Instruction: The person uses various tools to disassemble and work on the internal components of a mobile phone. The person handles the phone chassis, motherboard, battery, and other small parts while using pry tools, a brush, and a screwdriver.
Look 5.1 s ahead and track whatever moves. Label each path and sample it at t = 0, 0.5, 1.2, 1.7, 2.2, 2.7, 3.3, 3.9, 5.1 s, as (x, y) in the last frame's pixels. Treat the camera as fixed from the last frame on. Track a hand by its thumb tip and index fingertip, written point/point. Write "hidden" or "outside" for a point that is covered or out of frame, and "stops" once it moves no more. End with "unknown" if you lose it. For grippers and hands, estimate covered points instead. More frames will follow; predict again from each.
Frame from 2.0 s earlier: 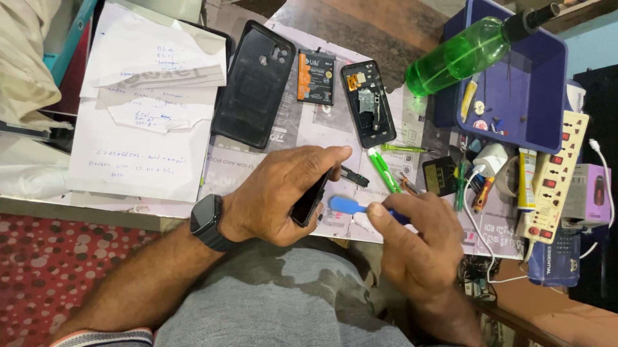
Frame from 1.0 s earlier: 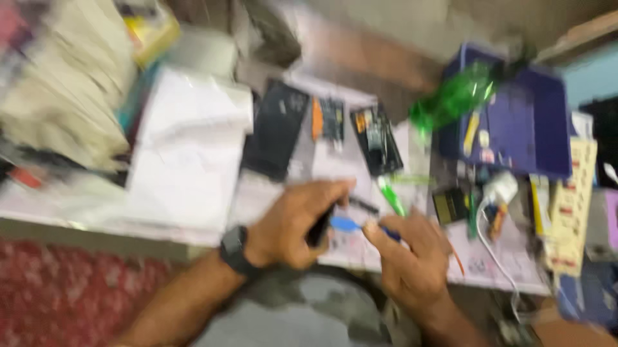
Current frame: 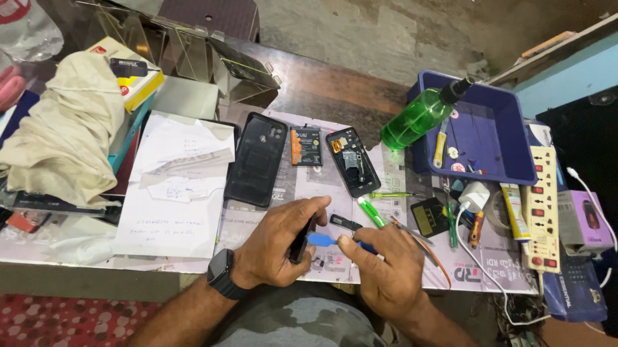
opened phone chassis with circuit board: (301, 240) (299, 240) (296, 235) (294, 236) (294, 237) (288, 231) (277, 226) (280, 244) (318, 232)
blue toothbrush: (346, 243) (344, 244) (345, 236) (339, 237) (343, 234) (336, 216) (362, 199) (354, 200) (373, 240)
left hand: (309, 250)/(327, 195) (307, 251)/(324, 195) (305, 242)/(319, 189) (304, 242)/(317, 188) (304, 243)/(316, 189) (299, 247)/(320, 188) (280, 225)/(311, 176) (279, 235)/(317, 210) (317, 255)/(312, 215)
right hand: (360, 252)/(341, 240) (358, 253)/(340, 241) (356, 239)/(341, 230) (347, 244)/(331, 234) (352, 241)/(337, 230) (342, 224)/(333, 211) (359, 208)/(360, 191) (352, 207)/(349, 189) (351, 242)/(351, 232)

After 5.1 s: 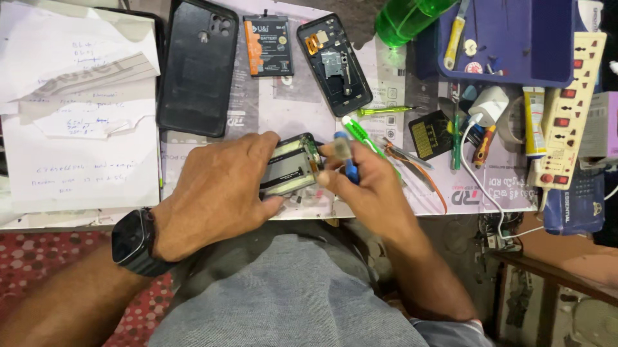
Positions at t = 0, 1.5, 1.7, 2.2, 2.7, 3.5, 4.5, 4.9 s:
opened phone chassis with circuit board: (282, 169) (253, 166) (253, 167) (252, 166) (265, 166) (276, 155) stops
blue toothbrush: (351, 172) (310, 176) (310, 176) (309, 178) (323, 183) stops
left hand: (282, 197)/(272, 146) (236, 162)/(264, 148) (235, 163)/(264, 151) (233, 161)/(263, 149) (217, 137)/(261, 140) (237, 165)/(240, 154) (231, 164)/(248, 162) (222, 137)/(258, 149)
right hand: (325, 176)/(325, 163) (313, 186)/(313, 170) (312, 185)/(313, 170) (311, 185)/(314, 163) (311, 144)/(301, 130) (318, 151)/(319, 135) (313, 152)/(310, 136) (315, 150)/(312, 135)

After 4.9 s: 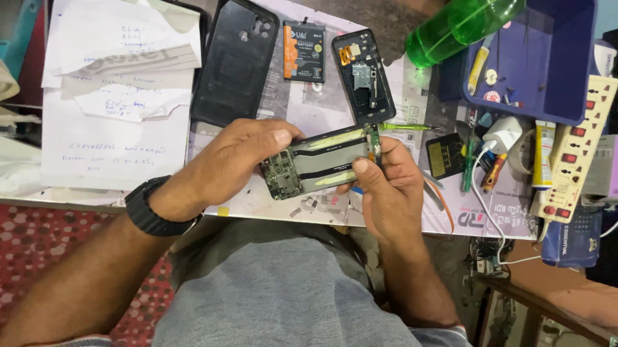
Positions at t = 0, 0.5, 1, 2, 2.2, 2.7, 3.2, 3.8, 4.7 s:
opened phone chassis with circuit board: (322, 162) (326, 160) (305, 164) (285, 161) (284, 160) (292, 174) (293, 166) (291, 159) (286, 161)
left hand: (284, 135)/(308, 151) (278, 141)/(299, 141) (299, 153)/(326, 157) (270, 143)/(299, 156) (268, 136)/(298, 166) (283, 153)/(309, 178) (277, 160)/(309, 148) (288, 152)/(316, 148) (277, 165)/(274, 141)
right hand: (361, 161)/(358, 147) (363, 159)/(362, 143) (342, 157)/(349, 131) (413, 167)/(427, 146) (408, 165)/(419, 143) (421, 154)/(417, 140) (392, 173)/(399, 162) (394, 162)/(403, 144) (352, 185)/(356, 166)

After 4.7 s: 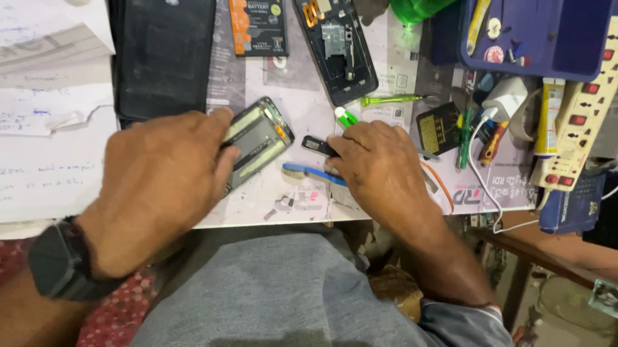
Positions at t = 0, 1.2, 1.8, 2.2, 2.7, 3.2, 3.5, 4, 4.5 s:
opened phone chassis with circuit board: (241, 147) (223, 144) stops
blue toothbrush: (330, 177) (330, 177) (351, 173) (323, 178) (340, 162) (361, 168) (347, 177) (334, 170) (325, 175)
small black phone speaker module: (322, 147) (325, 173) (293, 151) (297, 147) (297, 150) (288, 154) (287, 156) (288, 154) (292, 149)
left hand: (234, 152)/(227, 122) (302, 181)/(305, 162) (273, 166)/(272, 149) (270, 167)/(272, 147) (273, 163)/(272, 147) (261, 161)/(266, 146) (258, 161)/(265, 148) stops
right hand: (330, 164)/(333, 142) (335, 188)/(352, 163) (357, 183)/(353, 161) (336, 181)/(331, 160) (346, 176)/(337, 154) (361, 178)/(364, 156) (343, 186)/(349, 165) (326, 179)/(333, 160) (325, 179)/(331, 160)

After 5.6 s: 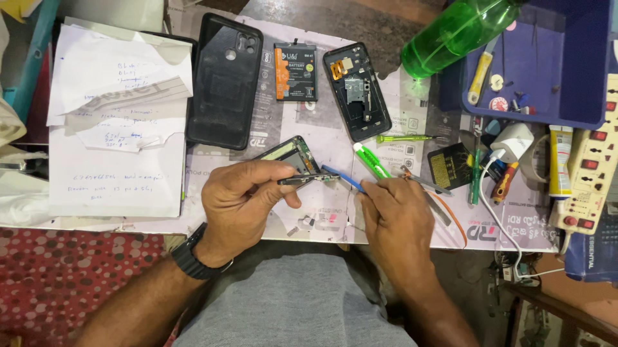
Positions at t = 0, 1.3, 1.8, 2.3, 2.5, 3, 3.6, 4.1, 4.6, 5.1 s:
green utility knife: (376, 167) (376, 167) (376, 167) (380, 172) (408, 170) (412, 217) (402, 220) (403, 240) (395, 244) (398, 246)
small black phone speaker module: (308, 178) (307, 175) (324, 181) (323, 185) (323, 186) (328, 194) (327, 195) (326, 194) stops
left hand: (289, 185)/(292, 169) (290, 179)/(288, 169) (302, 185)/(309, 171) (299, 185)/(308, 175) (303, 189)/(307, 177) (303, 194)/(313, 185) (305, 196)/(313, 188) (304, 198)/(309, 185) stops
right hand: (360, 197)/(364, 184) (328, 191)/(326, 175) (395, 193)/(402, 171) (389, 189)/(390, 163) (405, 179)/(410, 164) (398, 219)/(397, 196) (389, 223)/(379, 204) (389, 235)/(383, 210) (377, 236)/(372, 213) (386, 241)/(379, 216)

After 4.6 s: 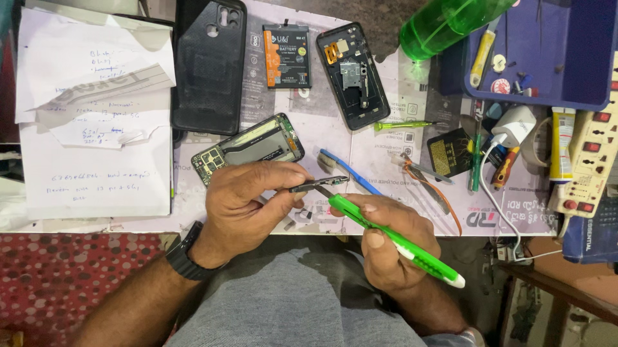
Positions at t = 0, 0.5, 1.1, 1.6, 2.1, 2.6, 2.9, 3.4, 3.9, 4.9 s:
green utility knife: (394, 239) (398, 241) (389, 238) (395, 225) (391, 226) (390, 206) (388, 203) (384, 192) (390, 217) (355, 233)
small black phone speaker module: (320, 183) (319, 182) (320, 179) (318, 178) (317, 178) (317, 177) (317, 177) (317, 177) (312, 174) (306, 182)
left hand: (297, 192)/(300, 176) (298, 192)/(298, 177) (296, 190)/(300, 176) (294, 187)/(298, 173) (295, 186)/(299, 176) (297, 185)/(298, 174) (297, 185)/(298, 172) (297, 186)/(300, 173) (298, 182)/(297, 172) (294, 187)/(287, 186)
right hand: (375, 230)/(370, 206) (384, 236)/(377, 210) (348, 219)/(366, 205) (361, 212)/(373, 195) (356, 211)/(367, 195) (360, 200)/(367, 187) (360, 198)/(366, 187) (361, 189)/(363, 180) (358, 208)/(371, 191) (323, 215)/(340, 203)

